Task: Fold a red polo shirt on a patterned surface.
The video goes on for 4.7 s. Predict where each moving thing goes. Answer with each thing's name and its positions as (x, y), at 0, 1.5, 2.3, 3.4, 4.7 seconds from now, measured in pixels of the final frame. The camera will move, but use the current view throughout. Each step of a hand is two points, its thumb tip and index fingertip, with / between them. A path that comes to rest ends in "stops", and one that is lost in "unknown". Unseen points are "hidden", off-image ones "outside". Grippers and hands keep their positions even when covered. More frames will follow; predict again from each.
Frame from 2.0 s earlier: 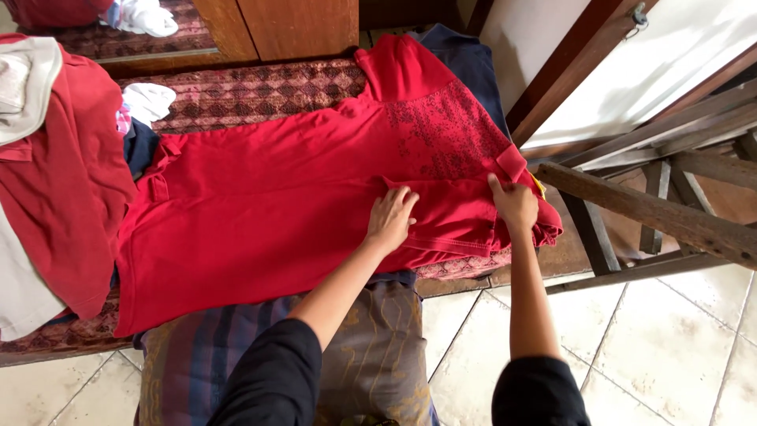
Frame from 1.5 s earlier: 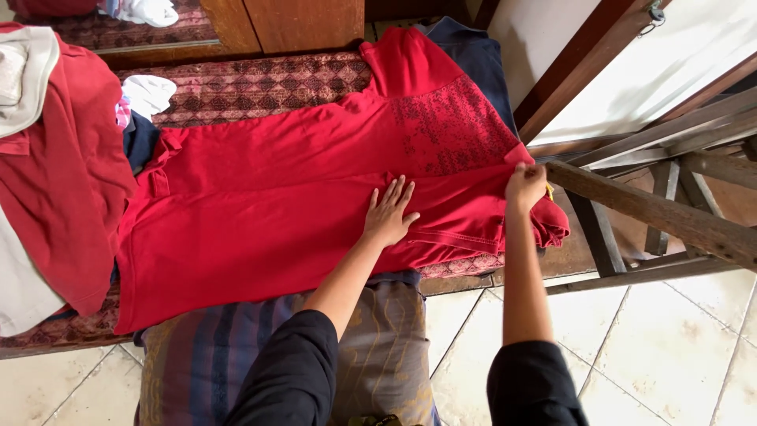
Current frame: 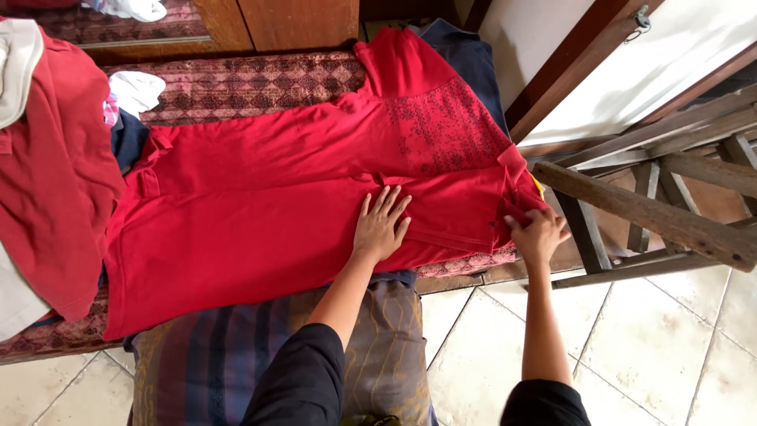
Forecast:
right hand: (512, 216)/(533, 213) (514, 172)/(524, 156) (547, 216)/(573, 227) (536, 209)/(541, 207) (494, 190)/(508, 175)

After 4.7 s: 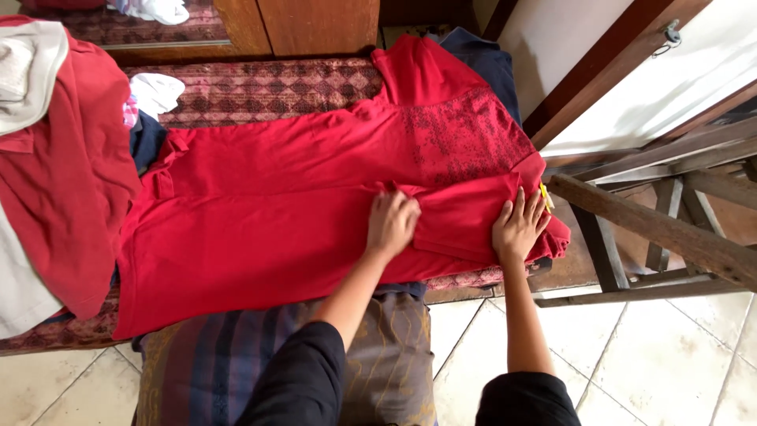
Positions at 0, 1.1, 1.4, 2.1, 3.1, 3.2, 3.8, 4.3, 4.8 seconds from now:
red polo shirt with black print: (331, 204) (332, 200) (336, 194) (339, 202) (319, 199) (322, 200) (311, 198) (320, 197) (330, 199)
left hand: (415, 212)/(413, 198) (410, 223)/(409, 195) (395, 231)/(385, 201) (237, 258)/(232, 227) (171, 274)/(150, 245) (172, 273)/(153, 246) (167, 274)/(148, 247) stops
right hand: (509, 199)/(523, 185) (461, 205)/(469, 182) (421, 210)/(427, 185) (423, 207)/(430, 182) (207, 267)/(194, 237) (210, 270)/(191, 246) (176, 250)/(163, 223) (245, 235)/(229, 212) (307, 224)/(300, 200)

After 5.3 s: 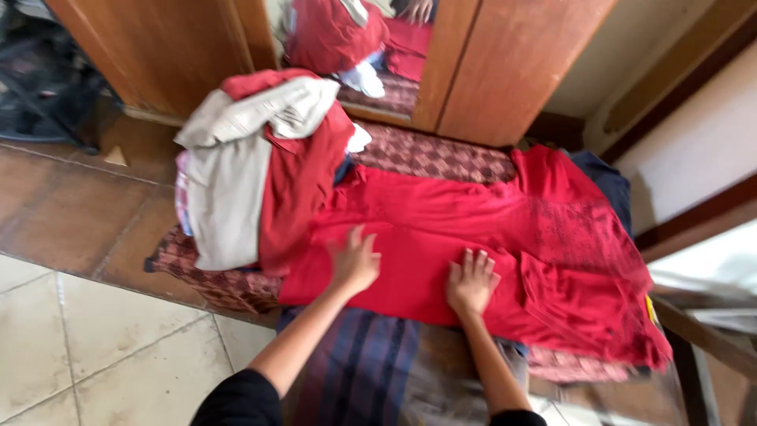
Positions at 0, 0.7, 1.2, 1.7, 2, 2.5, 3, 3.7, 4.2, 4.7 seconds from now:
left hand: (378, 257)/(372, 234) (397, 246)/(389, 221) (396, 246)/(388, 220) (397, 246)/(389, 221) (398, 246)/(391, 221) (454, 283)/(458, 260) stops
right hand: (444, 265)/(455, 246) (445, 254)/(449, 233) (457, 265)/(469, 244) (467, 302)/(473, 279) (554, 378)/(552, 358) (523, 337)/(521, 315) (569, 348)/(578, 338) (647, 348)/(648, 355) (658, 350)/(675, 361) (551, 323)/(554, 307)

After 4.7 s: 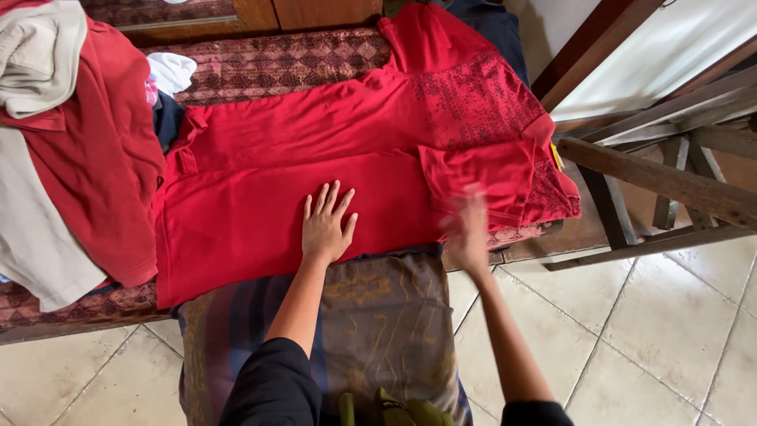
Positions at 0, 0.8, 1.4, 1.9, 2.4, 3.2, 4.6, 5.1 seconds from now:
red polo shirt with black print: (361, 175) (357, 176) (363, 174) (358, 170) (356, 179) (342, 185) (367, 200) (363, 203)
left hand: (355, 216)/(352, 190) (268, 206)/(257, 181) (304, 123)/(295, 93) (295, 101)/(296, 92) (278, 110)/(287, 103) (172, 133)/(178, 122) (198, 171)/(186, 179) (192, 210)/(176, 219)
right hand: (464, 220)/(462, 203) (444, 208)/(454, 185) (398, 197)/(410, 164) (390, 157)/(406, 137) (381, 105)/(379, 98) (539, 95)/(535, 87) (448, 187)/(450, 167) (448, 189)/(450, 170)

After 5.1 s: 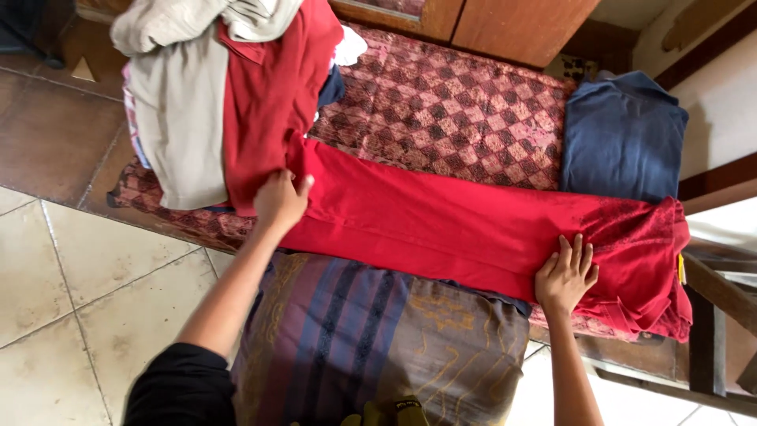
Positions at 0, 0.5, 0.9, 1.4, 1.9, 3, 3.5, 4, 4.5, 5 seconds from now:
left hand: (310, 176)/(292, 178) (320, 181)/(299, 170) (321, 154)/(310, 163) (326, 153)/(329, 159) (312, 136)/(308, 148) (342, 203)/(340, 184) (334, 155)/(338, 161) (308, 163)/(284, 136) (302, 147)/(290, 143) (305, 161)/(318, 160)
right hand: (554, 253)/(563, 235) (556, 253)/(565, 236) (558, 253)/(566, 236) (558, 253)/(567, 235) (559, 253)/(568, 236) (336, 122)/(337, 110) (321, 127)/(329, 116) (323, 131)/(336, 127) (332, 124)/(346, 124) (325, 132)/(337, 125)

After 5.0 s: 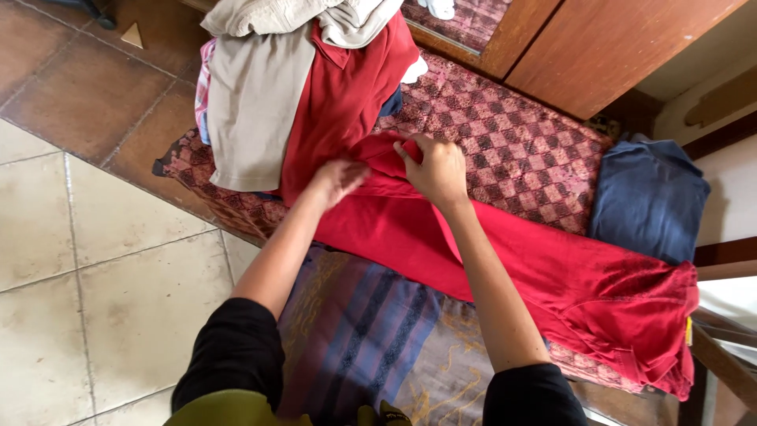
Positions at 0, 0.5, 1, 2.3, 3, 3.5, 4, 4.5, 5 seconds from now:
red polo shirt with black print: (503, 260) (498, 260) (497, 256) (490, 257) stops
left hand: (352, 166)/(364, 167) (365, 163)/(358, 148) (340, 141)/(340, 141) (391, 194)/(395, 166) (387, 193)/(391, 166) stops
right hand: (397, 145)/(408, 140) (363, 250)/(365, 228) (443, 268)/(442, 259) (590, 307)/(595, 304) (640, 335)/(674, 342) (663, 325)/(676, 338) (658, 337)/(670, 348) (649, 340)/(667, 345) (646, 335)/(667, 340)

